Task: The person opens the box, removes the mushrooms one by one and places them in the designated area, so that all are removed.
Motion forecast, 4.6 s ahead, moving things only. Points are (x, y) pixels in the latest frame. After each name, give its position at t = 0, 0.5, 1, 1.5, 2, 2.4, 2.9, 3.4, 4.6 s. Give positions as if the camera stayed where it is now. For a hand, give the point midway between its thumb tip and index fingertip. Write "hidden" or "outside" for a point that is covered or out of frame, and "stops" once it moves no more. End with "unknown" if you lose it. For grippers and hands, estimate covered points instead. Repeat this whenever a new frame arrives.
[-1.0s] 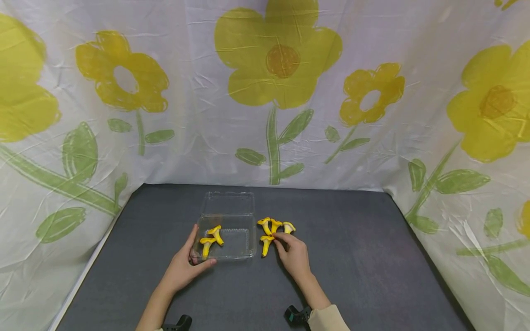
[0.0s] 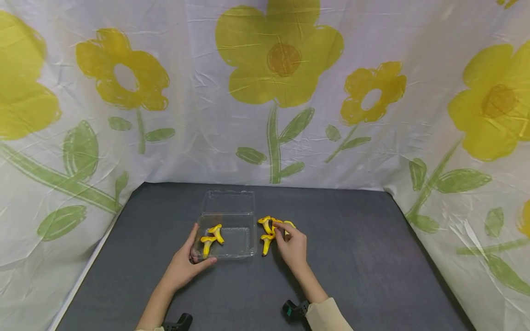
right hand: (269, 226) (248, 215) (226, 213) (214, 216) (211, 223) (213, 225) (214, 227) (214, 225) (218, 219)

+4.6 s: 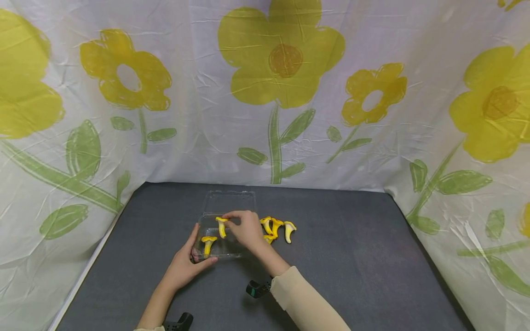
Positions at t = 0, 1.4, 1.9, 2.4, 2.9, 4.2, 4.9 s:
yellow chanterelle mushroom: (222, 225) (266, 222) (282, 232) (283, 246) stops
right hand: (218, 219) (264, 217) (280, 228) (280, 241) (276, 242) (273, 241) (246, 225)

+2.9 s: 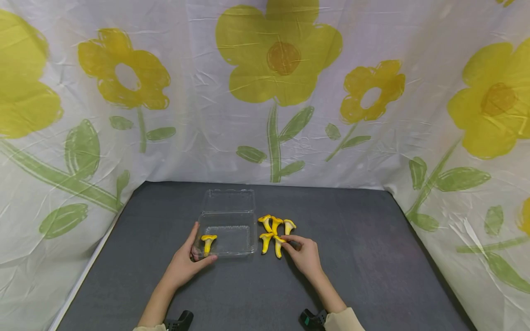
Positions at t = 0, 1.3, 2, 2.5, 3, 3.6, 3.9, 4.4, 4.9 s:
right hand: (276, 240) (273, 238) (245, 223) (224, 224) (211, 226) (202, 233) (203, 237) (203, 235) (210, 230)

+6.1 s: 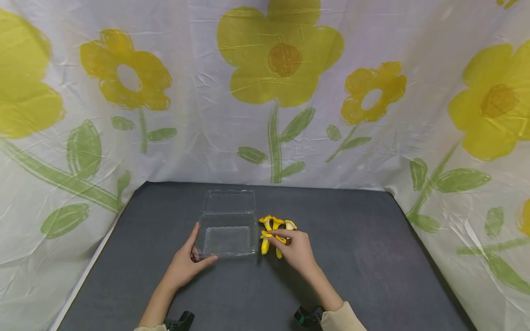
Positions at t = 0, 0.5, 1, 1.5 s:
yellow chanterelle mushroom: (265, 242) (292, 244) (293, 249) (292, 249)
right hand: (262, 235) (289, 238) (290, 243) (289, 243)

